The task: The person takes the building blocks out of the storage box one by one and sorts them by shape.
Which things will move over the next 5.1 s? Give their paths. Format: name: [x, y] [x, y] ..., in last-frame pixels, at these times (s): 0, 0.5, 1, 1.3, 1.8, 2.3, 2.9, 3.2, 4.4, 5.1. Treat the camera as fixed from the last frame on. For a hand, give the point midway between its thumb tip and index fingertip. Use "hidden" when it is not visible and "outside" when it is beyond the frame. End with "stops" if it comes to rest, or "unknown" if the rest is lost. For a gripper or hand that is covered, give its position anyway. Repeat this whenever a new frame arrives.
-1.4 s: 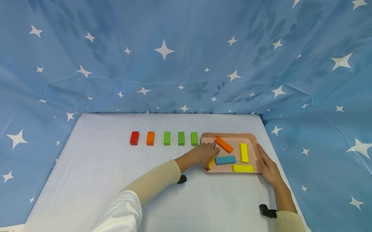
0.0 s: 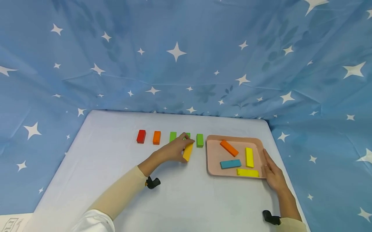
golden yellow flat block: [188, 152] [160, 159] [139, 156] [135, 158] [134, 158] [135, 158] hidden hidden [140, 154] [140, 154]
left hand: [194, 153] [165, 161] [145, 158] [142, 160] [141, 160] [141, 160] [158, 157] [173, 156] [234, 167] [236, 168]

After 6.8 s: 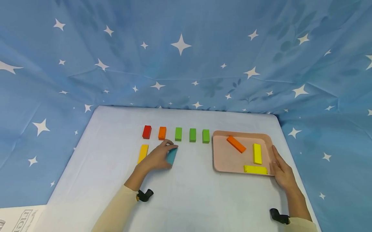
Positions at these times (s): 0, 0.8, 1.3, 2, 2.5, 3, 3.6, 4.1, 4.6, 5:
blue flat block: [171, 156] [158, 157] stops
bright yellow flat block: [257, 154] [257, 154] [257, 154] [257, 154] [257, 154] [257, 154] [259, 153] [258, 153] [248, 149] [232, 147]
left hand: [177, 156] [165, 157] [165, 158] [172, 149] [223, 150] [253, 156] [264, 159] [263, 159] [253, 153] [236, 151]

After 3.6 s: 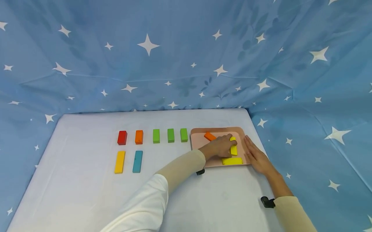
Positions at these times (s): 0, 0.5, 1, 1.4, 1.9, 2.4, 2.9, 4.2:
bright yellow flat block: [234, 146] [233, 145] [223, 143] [207, 143] [176, 146] [155, 156] [147, 162] [143, 161]
left hand: [238, 151] [238, 151] [228, 147] [213, 147] [182, 149] [163, 159] [158, 163] [177, 154]

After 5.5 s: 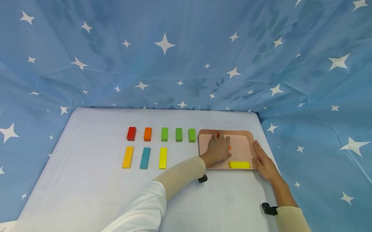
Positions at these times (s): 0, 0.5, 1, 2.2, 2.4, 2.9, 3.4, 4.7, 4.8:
orange flat block: [225, 144] [228, 151] [220, 151] [179, 160] [179, 160] [178, 160] [184, 155] stops
left hand: [232, 148] [231, 152] [224, 154] [184, 165] [184, 164] [184, 166] [187, 165] [243, 165] [244, 166]

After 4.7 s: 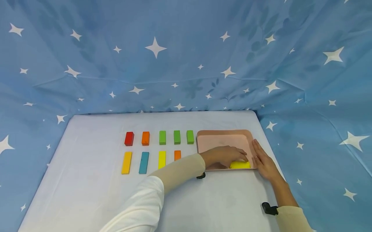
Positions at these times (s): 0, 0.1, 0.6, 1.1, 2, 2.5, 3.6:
bright yellow flat block: [240, 165] [240, 165] [240, 166] [238, 164] [207, 145] [190, 153] [193, 160]
left hand: [242, 165] [244, 166] [248, 167] [244, 166] [213, 148] [196, 154] [197, 161]

